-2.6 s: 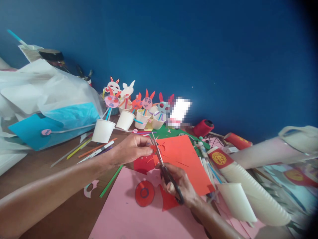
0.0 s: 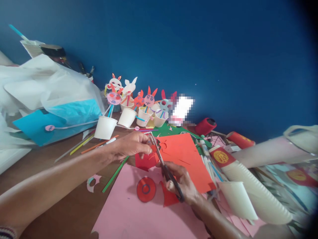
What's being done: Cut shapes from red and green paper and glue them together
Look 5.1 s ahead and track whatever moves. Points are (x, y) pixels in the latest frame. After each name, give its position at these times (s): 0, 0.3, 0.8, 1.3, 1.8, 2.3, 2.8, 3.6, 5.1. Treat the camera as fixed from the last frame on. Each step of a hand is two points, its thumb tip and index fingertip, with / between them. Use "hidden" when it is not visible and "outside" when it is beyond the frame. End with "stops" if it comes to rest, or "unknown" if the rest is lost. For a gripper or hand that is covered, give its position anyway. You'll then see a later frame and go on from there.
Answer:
left hand: (151, 152)/(152, 153) (149, 151)/(150, 152) (148, 150)/(149, 152) (149, 151)/(149, 152) (158, 147)/(155, 149) (154, 148)/(153, 150) stops

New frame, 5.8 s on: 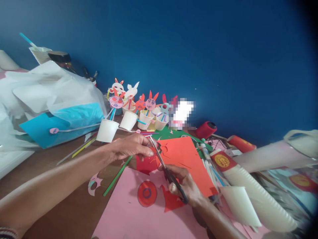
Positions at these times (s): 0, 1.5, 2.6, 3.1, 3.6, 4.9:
black-handled scissors: (164, 167) (179, 160) hidden hidden hidden hidden
small orange paper cutout: (154, 151) (151, 133) (164, 153) (167, 156) (165, 156) (171, 153)
left hand: (153, 154)/(151, 157) (151, 134)/(152, 139) (163, 153)/(163, 156) (166, 160)/(169, 162) (164, 156)/(164, 158) (161, 148)/(161, 151)
right hand: (166, 187)/(159, 173) (184, 174)/(178, 159) (168, 156)/(164, 149) (170, 158)/(166, 152) (168, 160)/(167, 147) (175, 154)/(172, 157)

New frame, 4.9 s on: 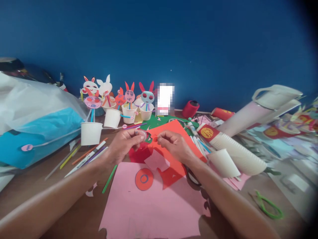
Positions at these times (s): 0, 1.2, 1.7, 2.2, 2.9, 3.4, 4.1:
small orange paper cutout: (156, 139) (172, 132) (181, 132) (181, 128) (165, 128) (167, 126) (168, 127)
orange paper strip: (166, 129) (166, 129) (166, 129) (174, 131) (155, 111) (156, 112) (142, 108)
right hand: (159, 139)/(157, 142) (174, 130)/(173, 134) (184, 131)/(183, 134) (184, 129)/(183, 132) (168, 127)/(166, 129) (172, 126)/(170, 128) (171, 127)/(169, 129)

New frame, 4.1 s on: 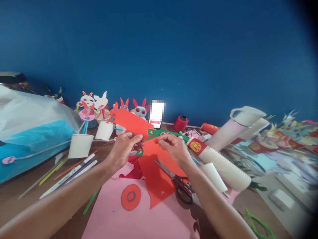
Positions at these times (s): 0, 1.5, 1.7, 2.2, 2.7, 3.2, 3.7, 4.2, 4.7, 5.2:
black-handled scissors: (174, 177) (174, 177) (174, 177) (174, 177) (174, 177) (174, 177) (174, 177) (174, 177) (170, 178) (180, 159)
small orange paper cutout: (157, 141) (152, 144) (151, 144) (152, 144) (149, 144) (150, 147) (150, 147) (134, 130) (127, 124) (124, 121)
orange paper strip: (132, 123) (137, 130) (137, 130) (136, 130) (136, 129) (137, 131) (137, 134) (115, 117) (104, 111) (101, 110)
left hand: (143, 135)/(141, 140) (147, 143)/(145, 146) (148, 143)/(147, 145) (148, 143)/(144, 146) (147, 143)/(146, 147) (147, 145)/(146, 152) (149, 146)/(149, 150) (134, 129)/(133, 136) (127, 123)/(127, 128) (123, 121)/(122, 126)
right hand: (160, 141)/(158, 143) (156, 142)/(154, 149) (156, 142)/(152, 148) (156, 141)/(150, 146) (160, 140)/(149, 148) (151, 147)/(152, 148) (151, 148)/(152, 149) (172, 167)/(169, 165) (185, 189)/(179, 184) (187, 178)/(178, 174)

